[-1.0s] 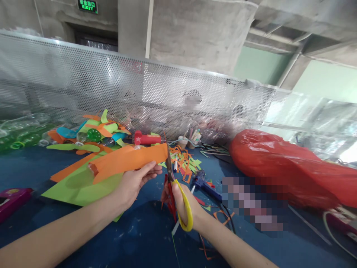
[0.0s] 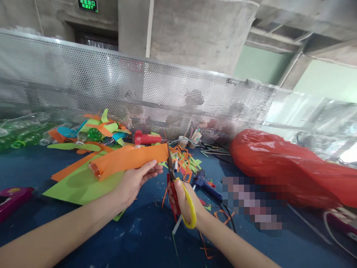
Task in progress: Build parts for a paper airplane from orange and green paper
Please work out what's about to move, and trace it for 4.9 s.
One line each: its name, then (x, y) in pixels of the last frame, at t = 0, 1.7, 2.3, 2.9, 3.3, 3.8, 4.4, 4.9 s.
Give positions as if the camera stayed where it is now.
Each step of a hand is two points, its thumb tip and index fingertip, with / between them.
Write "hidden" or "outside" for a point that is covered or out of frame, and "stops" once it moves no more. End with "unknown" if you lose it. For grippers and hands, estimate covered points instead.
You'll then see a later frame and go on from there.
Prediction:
orange paper strip: (134, 159) (130, 151) (129, 154) (132, 156) (133, 154) (133, 154) (134, 152) (134, 150)
left hand: (157, 161)/(158, 163) (150, 152)/(150, 155) (149, 154)/(149, 154) (156, 158)/(155, 163) (157, 161)/(156, 167) (157, 161)/(155, 166) (156, 159)/(152, 157) (156, 158)/(150, 151)

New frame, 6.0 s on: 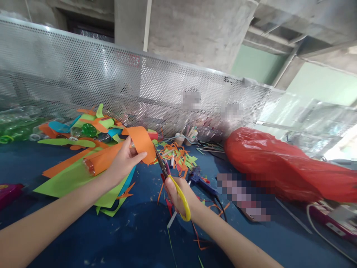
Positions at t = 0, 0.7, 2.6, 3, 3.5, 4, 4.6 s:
orange paper strip: (137, 136) (140, 138) (146, 144) (146, 143) (146, 143) (156, 155) (143, 170)
scissors with yellow and red handles: (168, 179) (167, 181) (167, 180) (168, 180) (167, 179) (178, 171) (167, 176)
left hand: (149, 151)/(144, 134) (151, 156)/(147, 146) (153, 162)/(150, 148) (154, 161)/(151, 148) (155, 162)/(151, 147) (157, 179)/(159, 156) (144, 148)/(151, 151)
right hand: (163, 176)/(172, 193) (163, 180)/(161, 199) (163, 180)/(162, 198) (162, 177)/(167, 198) (162, 176)/(171, 193) (159, 179)/(169, 179) (154, 193)/(162, 188)

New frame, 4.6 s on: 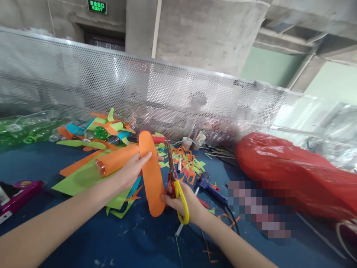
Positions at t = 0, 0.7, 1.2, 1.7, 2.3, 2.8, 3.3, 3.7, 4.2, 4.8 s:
orange paper strip: (151, 173) (151, 178) (146, 192) (155, 195) (155, 193) (155, 189) (152, 185) (155, 175) (144, 195) (147, 171)
scissors with yellow and red handles: (175, 182) (173, 185) (174, 182) (174, 184) (175, 181) (177, 180) (180, 178) (181, 177) (170, 186) (193, 170)
left hand: (153, 153)/(160, 155) (152, 150)/(153, 154) (159, 162)/(155, 167) (158, 166)/(162, 171) (157, 164)/(164, 170) (157, 161)/(156, 165) (154, 159)/(155, 162) (148, 157)/(145, 150) (147, 157)/(151, 170) (154, 164)/(156, 163)
right hand: (162, 198)/(170, 193) (160, 200)/(168, 196) (158, 193)/(168, 193) (157, 196)/(170, 193) (158, 194)/(170, 192) (160, 187)/(170, 189) unknown

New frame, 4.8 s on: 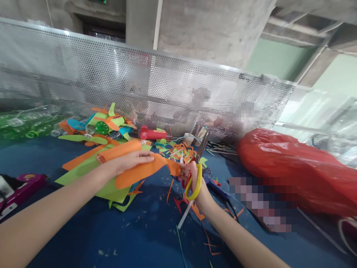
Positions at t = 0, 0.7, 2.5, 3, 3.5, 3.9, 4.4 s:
orange paper strip: (150, 166) (158, 151) (159, 151) (159, 150) (159, 154) (163, 160) (164, 161)
scissors with yellow and red handles: (196, 165) (180, 181) stops
left hand: (156, 159)/(158, 158) (158, 149)/(153, 134) (160, 148)/(154, 134) (159, 148)/(154, 135) (160, 150)/(159, 145) (165, 154)/(163, 148) (166, 155)/(165, 147)
right hand: (190, 160)/(177, 168) (177, 173)/(172, 195) (174, 176)/(177, 195) (173, 174)/(180, 195) (173, 178)/(170, 204) (174, 174)/(172, 196) (176, 176)/(175, 199)

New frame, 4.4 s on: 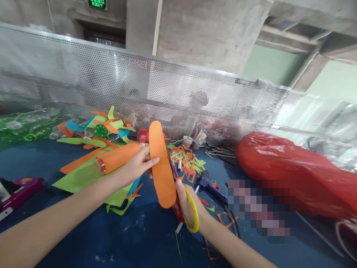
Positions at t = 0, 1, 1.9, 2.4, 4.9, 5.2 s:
orange paper strip: (162, 164) (158, 163) (164, 173) (164, 173) (167, 180) (167, 180)
left hand: (164, 158)/(163, 150) (158, 152)/(159, 150) (163, 159)/(164, 157) (163, 159)/(164, 157) (165, 162)/(168, 157) (166, 162)/(167, 157)

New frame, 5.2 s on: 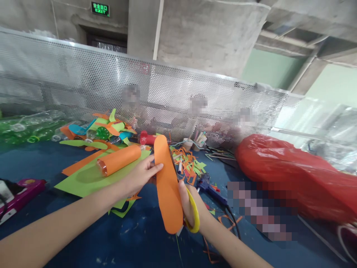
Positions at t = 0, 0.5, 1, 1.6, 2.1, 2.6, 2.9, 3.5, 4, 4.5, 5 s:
orange paper strip: (167, 182) (168, 188) (168, 187) (166, 188) (157, 178) (162, 170) (166, 172) (167, 174) (168, 174) (168, 168) (167, 164)
scissors with yellow and red handles: (182, 186) (181, 187) (182, 183) (183, 179) (172, 187) (174, 194) stops
left hand: (166, 164)/(168, 159) (168, 167)/(168, 166) (167, 168)/(167, 166) (165, 167)/(167, 163) (157, 160)/(159, 163) (161, 170)/(163, 175) (161, 175)/(168, 182) (166, 189)/(170, 185) (168, 189)/(170, 187) (169, 185)/(170, 184) (170, 181)/(172, 180)

